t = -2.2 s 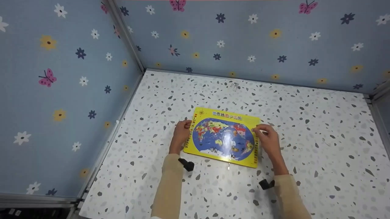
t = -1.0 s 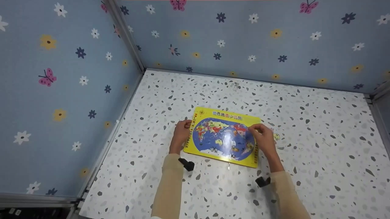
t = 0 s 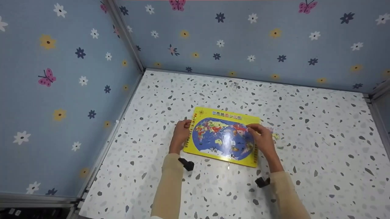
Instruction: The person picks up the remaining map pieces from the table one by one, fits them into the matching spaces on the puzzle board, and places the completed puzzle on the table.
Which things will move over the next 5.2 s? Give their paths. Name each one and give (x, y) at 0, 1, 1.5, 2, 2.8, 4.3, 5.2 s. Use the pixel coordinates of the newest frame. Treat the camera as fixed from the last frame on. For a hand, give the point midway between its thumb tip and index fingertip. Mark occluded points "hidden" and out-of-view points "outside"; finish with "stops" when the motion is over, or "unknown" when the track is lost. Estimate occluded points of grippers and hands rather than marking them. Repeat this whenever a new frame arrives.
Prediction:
small reddish map piece: (246, 127) (245, 126) (243, 127) (241, 127) (236, 126) (233, 126) (232, 126)
right hand: (243, 124) (242, 124) (240, 124) (237, 126) (233, 125) (228, 123) (228, 123)

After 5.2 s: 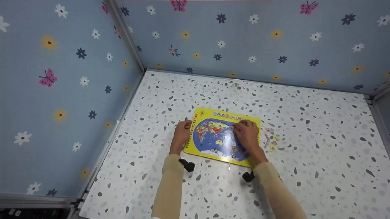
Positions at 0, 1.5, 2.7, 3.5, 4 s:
right hand: (229, 124) (230, 126) (241, 129) (251, 130) (258, 130)

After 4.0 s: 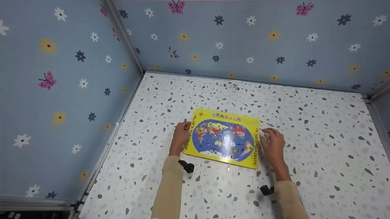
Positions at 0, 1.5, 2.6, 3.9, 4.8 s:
right hand: (256, 130) (268, 128) (268, 130) (266, 129) (261, 127)

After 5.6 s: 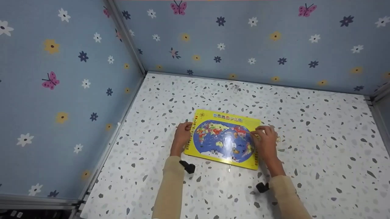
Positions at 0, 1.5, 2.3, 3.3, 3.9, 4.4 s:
wide pink map piece: (251, 133) (243, 135) stops
right hand: (247, 131) (240, 135) (240, 134) (239, 132) (237, 135) (237, 135)

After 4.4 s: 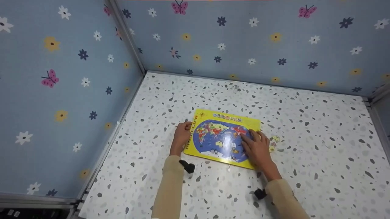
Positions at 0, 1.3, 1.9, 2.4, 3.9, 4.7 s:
right hand: (237, 135) (250, 133) (260, 134) (265, 136) (277, 147) (277, 147)

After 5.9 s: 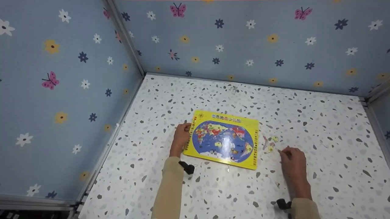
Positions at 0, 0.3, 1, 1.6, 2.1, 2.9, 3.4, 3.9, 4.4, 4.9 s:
tiny greenish map piece: (280, 151) (279, 151) (271, 141) (261, 138) (254, 139) (242, 138) stops
right hand: (277, 149) (277, 149) (269, 138) (258, 135) (250, 136) (240, 135) (238, 135) stops

